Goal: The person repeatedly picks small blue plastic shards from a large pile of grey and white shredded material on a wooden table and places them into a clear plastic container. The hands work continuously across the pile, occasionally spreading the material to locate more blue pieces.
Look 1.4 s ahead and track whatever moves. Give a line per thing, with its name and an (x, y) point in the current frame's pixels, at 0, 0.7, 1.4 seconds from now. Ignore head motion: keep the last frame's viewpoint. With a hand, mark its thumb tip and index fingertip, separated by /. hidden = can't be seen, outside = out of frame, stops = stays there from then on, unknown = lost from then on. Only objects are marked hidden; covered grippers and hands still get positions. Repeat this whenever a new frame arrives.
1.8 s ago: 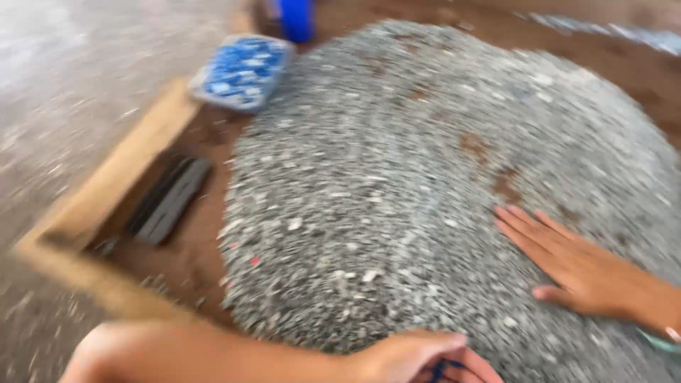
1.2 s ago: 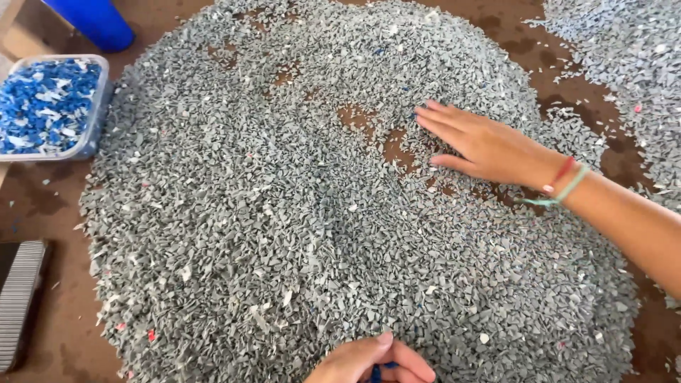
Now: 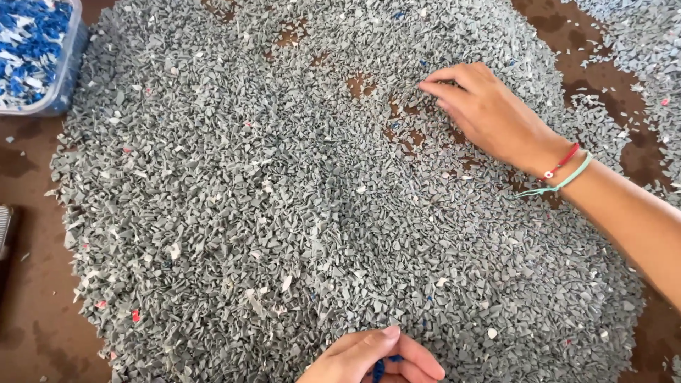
left hand: (399, 322)/(436, 368) (402, 319)/(439, 364) (397, 325)/(421, 365)
right hand: (441, 111)/(424, 93) (418, 113)/(418, 108) (428, 355)/(472, 372)

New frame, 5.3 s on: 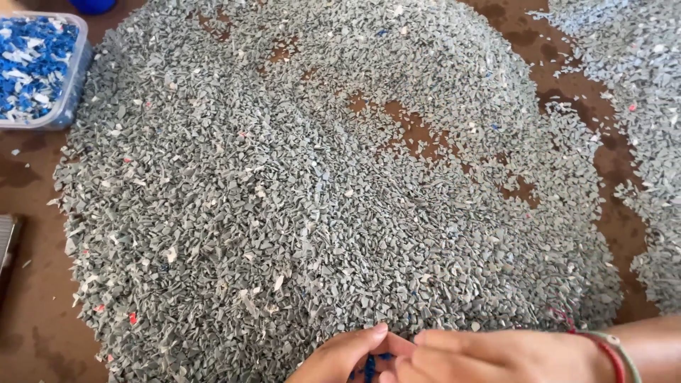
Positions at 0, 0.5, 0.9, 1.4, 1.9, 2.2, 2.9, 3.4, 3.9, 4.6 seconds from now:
left hand: (384, 324)/(414, 351) (386, 326)/(423, 361) stops
right hand: outside/(380, 377) (424, 263)/(434, 247) (362, 134)/(351, 80) (401, 218)/(364, 153) (373, 186)/(346, 129) (406, 215)/(369, 152) (337, 214)/(310, 151) (457, 334)/(387, 277) (455, 217)/(448, 208) (343, 171)/(335, 161)

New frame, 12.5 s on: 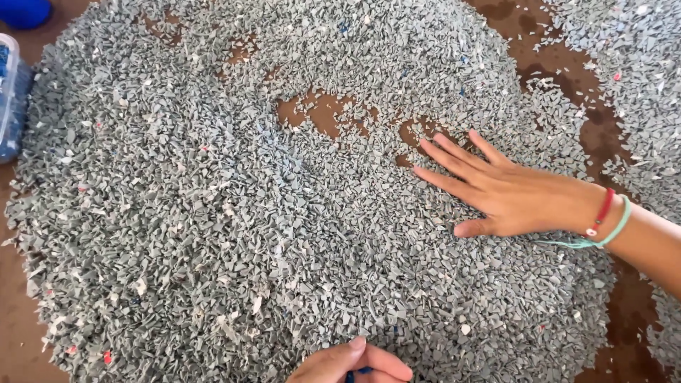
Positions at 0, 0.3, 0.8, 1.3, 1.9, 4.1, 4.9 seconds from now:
small blue plastic shard: (462, 93) (462, 93) (462, 93) (462, 93) (462, 93) (462, 93) (460, 113)
right hand: (454, 238)/(410, 168) (497, 225)/(454, 157) (490, 211)/(458, 150) (523, 183)/(496, 138) (495, 139)/(488, 126) (501, 224)/(518, 213) (463, 121)/(464, 105)

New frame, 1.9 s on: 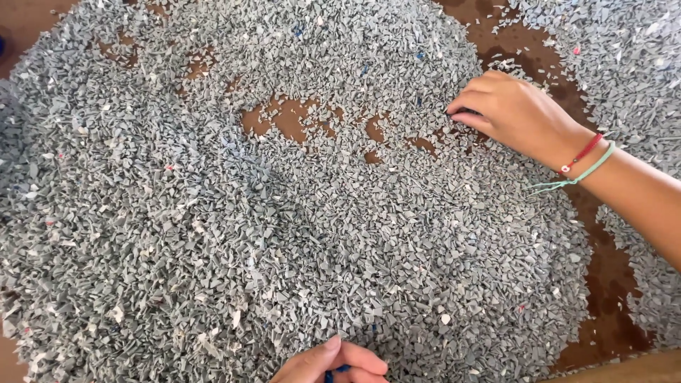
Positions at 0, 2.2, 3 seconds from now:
right hand: (458, 126)/(451, 113) (459, 211)/(478, 198) (424, 111)/(423, 95)

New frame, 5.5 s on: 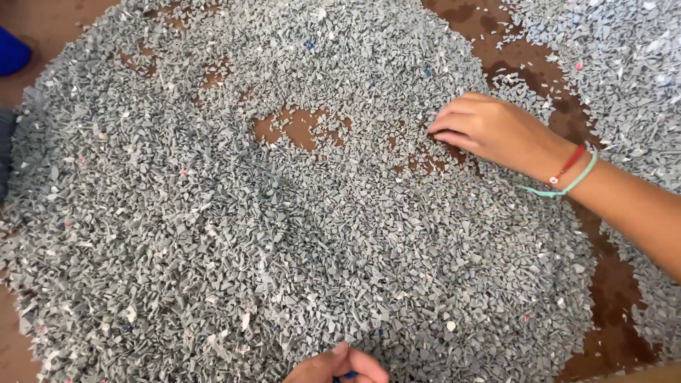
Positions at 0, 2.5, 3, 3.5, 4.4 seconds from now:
right hand: (445, 146)/(433, 137) (430, 220)/(390, 158) (396, 182)/(365, 120) (443, 289)/(375, 220) (377, 103)/(376, 95)

